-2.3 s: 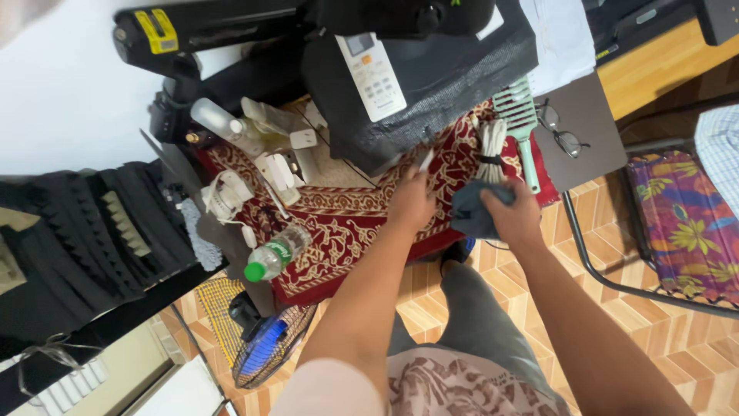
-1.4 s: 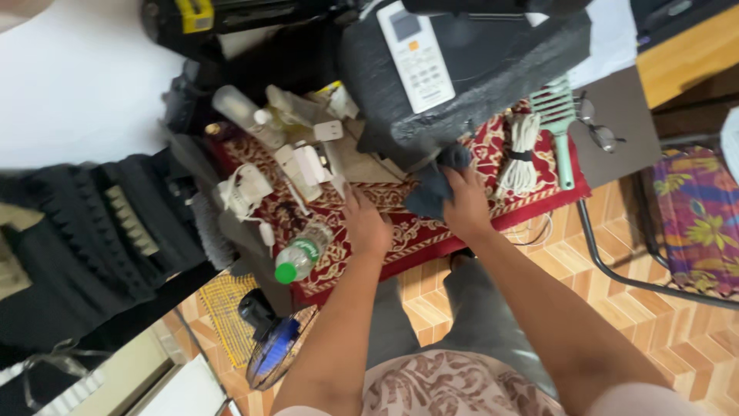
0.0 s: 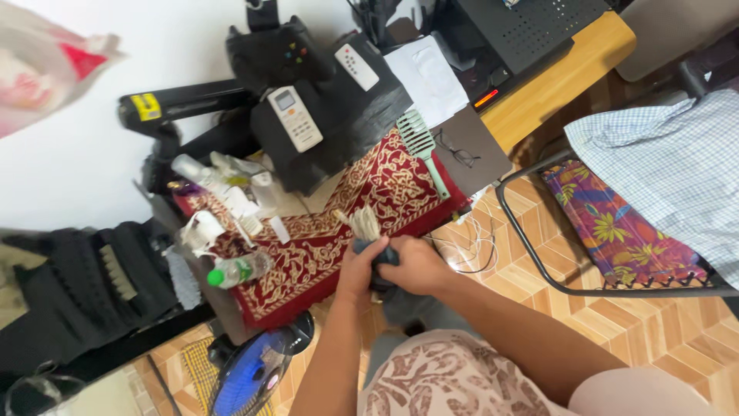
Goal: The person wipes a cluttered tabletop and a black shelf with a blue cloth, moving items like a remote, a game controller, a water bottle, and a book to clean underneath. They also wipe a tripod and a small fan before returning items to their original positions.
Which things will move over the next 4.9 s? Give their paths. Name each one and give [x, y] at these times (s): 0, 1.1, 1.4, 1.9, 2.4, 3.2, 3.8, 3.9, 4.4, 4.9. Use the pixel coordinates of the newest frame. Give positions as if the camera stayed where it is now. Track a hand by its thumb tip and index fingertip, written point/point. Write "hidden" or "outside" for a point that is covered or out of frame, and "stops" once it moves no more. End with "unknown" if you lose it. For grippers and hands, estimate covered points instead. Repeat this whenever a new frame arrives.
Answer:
blue cloth: [376, 252] outside outside [651, 293] [662, 160] [624, 2] [601, 56] [597, 50] outside outside
coiled white cable: [365, 229] outside outside outside outside outside outside outside stops
left hand: [379, 241]/[374, 235] outside/[475, 406] [504, 413]/[534, 375] [401, 361]/[445, 303] [567, 175]/[622, 160] [644, 3]/[628, 1] [628, 54]/[606, 55] [626, 48]/[606, 49] outside outside
right hand: [381, 273]/[385, 254] outside outside [699, 312]/[665, 289] [663, 198]/[644, 139] outside outside outside outside outside

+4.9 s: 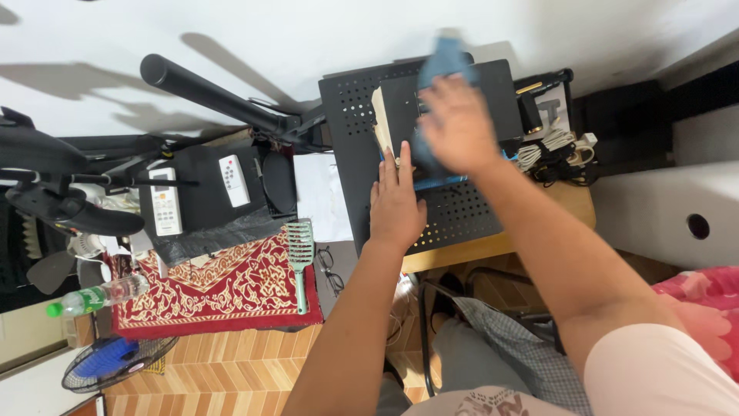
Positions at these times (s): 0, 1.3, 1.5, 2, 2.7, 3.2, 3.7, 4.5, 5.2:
blue cloth: [445, 81] [516, 207] [502, 222] [528, 177] [518, 215] [511, 150] [504, 190] [486, 292] outside
black Bible: [445, 116] [449, 179] [438, 189] [378, 227] [396, 220] [448, 201] [445, 213] [354, 278] [189, 413]
stack of blue notebooks and booklets: [442, 180] [446, 228] [439, 236] [466, 194] [466, 194] [466, 194] [438, 157] [391, 230] outside
left hand: [422, 203]/[399, 143] [416, 196]/[381, 195] [409, 201]/[376, 202] [346, 251]/[326, 234] [358, 246]/[333, 230] [423, 228]/[372, 235] [443, 233]/[431, 234] [320, 292]/[347, 270] outside/[170, 372]
right hand: [430, 121]/[433, 93] [506, 195]/[513, 183] [493, 211]/[504, 192] [510, 195]/[530, 157] [524, 199]/[529, 187] [510, 152]/[510, 135] [453, 172]/[469, 165] [468, 242]/[469, 238] outside

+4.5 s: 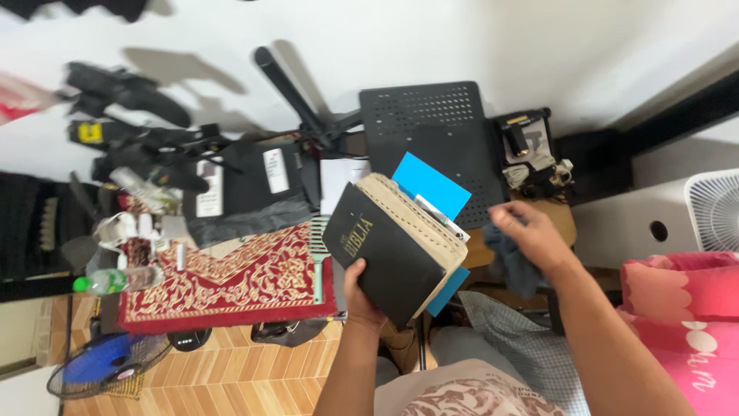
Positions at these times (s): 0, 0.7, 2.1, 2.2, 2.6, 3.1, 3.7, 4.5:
blue cloth: [512, 257] [343, 390] [421, 152] [395, 129] [385, 93] [481, 167] [440, 96] [491, 115]
black Bible: [390, 251] [248, 356] [351, 268] [351, 270] [356, 281] [347, 264] [319, 272] [410, 147]
stack of blue notebooks and booklets: [430, 202] [268, 337] [394, 230] [398, 231] [400, 237] [393, 218] [372, 215] [436, 101]
left hand: [361, 261]/[382, 245] [191, 376]/[229, 319] [316, 272]/[340, 257] [317, 276]/[337, 261] [320, 289]/[338, 275] [311, 268]/[329, 254] [280, 275]/[302, 256] [398, 162]/[406, 158]
right hand: [497, 211]/[494, 214] [252, 341]/[284, 328] [412, 136]/[416, 127] [389, 166]/[388, 146] [367, 132]/[363, 109] [455, 191]/[471, 169] [399, 128]/[409, 102] [462, 150]/[474, 120]

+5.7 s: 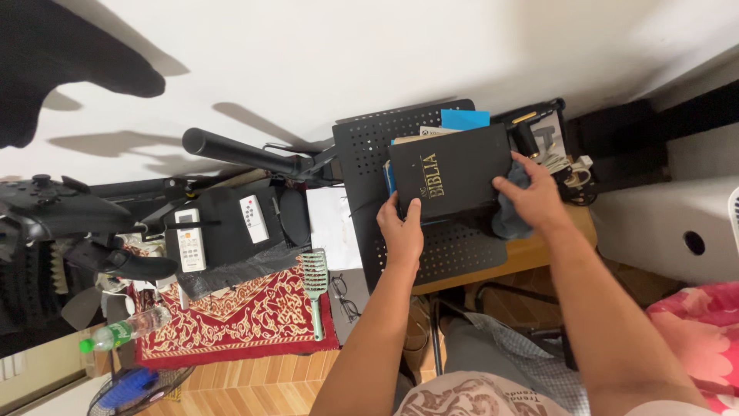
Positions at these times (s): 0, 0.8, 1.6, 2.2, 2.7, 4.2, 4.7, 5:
blue cloth: [513, 206] [521, 193] [171, 144] [308, 228] [233, 271] [248, 250] [317, 149] [326, 153]
stack of blue notebooks and booklets: [456, 125] [374, 210] stops
small white remote with red button: [254, 218] [254, 218] [254, 218] [254, 218] [254, 218] [216, 293] [223, 234] [216, 244]
left hand: [415, 201]/[400, 193] [368, 227]/[345, 221] [281, 239]/[240, 222] [312, 365]/[298, 348] [280, 376]/[269, 367] [229, 306]/[215, 303] [239, 243]/[215, 234] [260, 275]/[229, 266]
right hand: [499, 179]/[513, 154] [515, 161]/[522, 151] [168, 177]/[144, 142] [275, 209]/[284, 198] [221, 280]/[221, 262] [241, 250]/[229, 239] [315, 180]/[312, 144] [321, 198]/[315, 154]

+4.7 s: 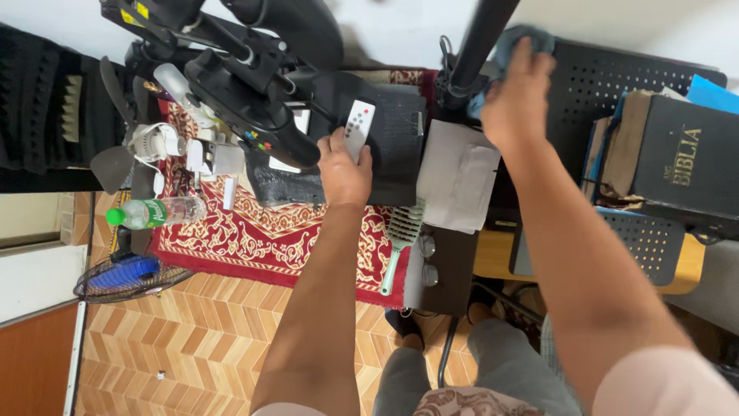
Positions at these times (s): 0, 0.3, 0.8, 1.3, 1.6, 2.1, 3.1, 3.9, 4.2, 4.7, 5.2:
blue cloth: [514, 58] [513, 69] [468, 241] [342, 262] [321, 217] stops
stack of folded white papers: [458, 177] [458, 177] [458, 177] [458, 177] [467, 171] [491, 208] [449, 328] [500, 337] [515, 323] [567, 307] [583, 271]
small folded white paper: [476, 170] [476, 170] [476, 170] [476, 170] [486, 175] [516, 203] [509, 293] [727, 261] [565, 308] hidden hidden
left hand: [368, 147]/[341, 125] [386, 197]/[355, 173] [392, 265]/[379, 246] [338, 264]/[335, 248] [340, 256]/[318, 254] [395, 282]/[377, 271] [400, 298]/[414, 274] [454, 302]/[475, 268] [483, 296]/[493, 266] [540, 285]/[523, 268] [520, 270]/[511, 254]
right hand: [498, 99]/[525, 47] [484, 126]/[506, 65] [467, 259]/[476, 225] [444, 208]/[475, 195] [476, 196]/[492, 196] [508, 237]/[514, 230] [521, 335]/[498, 314] [706, 323]/[700, 301] [587, 360]/[607, 310] [635, 329]/[584, 297] outside

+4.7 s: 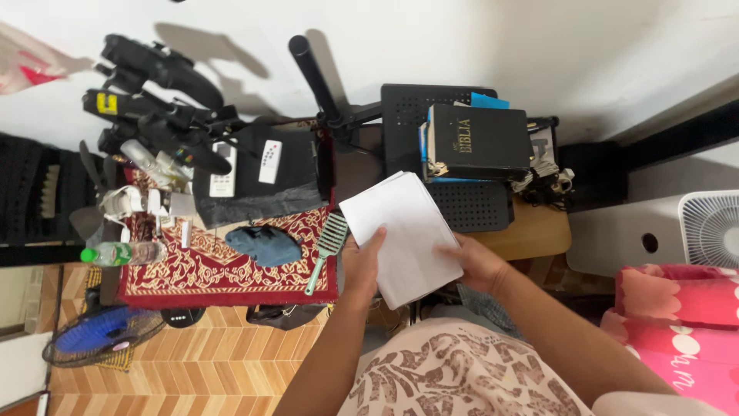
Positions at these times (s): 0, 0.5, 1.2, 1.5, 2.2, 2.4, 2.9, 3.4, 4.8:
black Bible: [479, 141] [479, 141] [464, 147] [469, 142] [477, 119] [478, 117] [518, 96] [481, 132] [480, 134]
stack of blue notebooks and booklets: [426, 144] [426, 144] [424, 138] [431, 155] [434, 127] [434, 126] [465, 115] [452, 161] [469, 177]
stack of folded white papers: [402, 238] [428, 219] [417, 219] [402, 222] [387, 229] [390, 221] [444, 153] [473, 173] [473, 173]
left hand: [384, 229]/[381, 226] [388, 232]/[384, 225] [375, 238]/[369, 234] [363, 243]/[358, 240] [351, 252]/[347, 249] [355, 246]/[352, 241] [415, 178]/[409, 172] [403, 150]/[407, 153] [453, 190]/[415, 155]
right hand: [441, 239]/[425, 237] [525, 166]/[526, 167] [490, 157]/[489, 169] [491, 156]/[484, 165] [501, 140]/[475, 141] [501, 138]/[481, 138] [554, 125]/[535, 120] [521, 139]/[508, 139] [515, 149]/[518, 118]

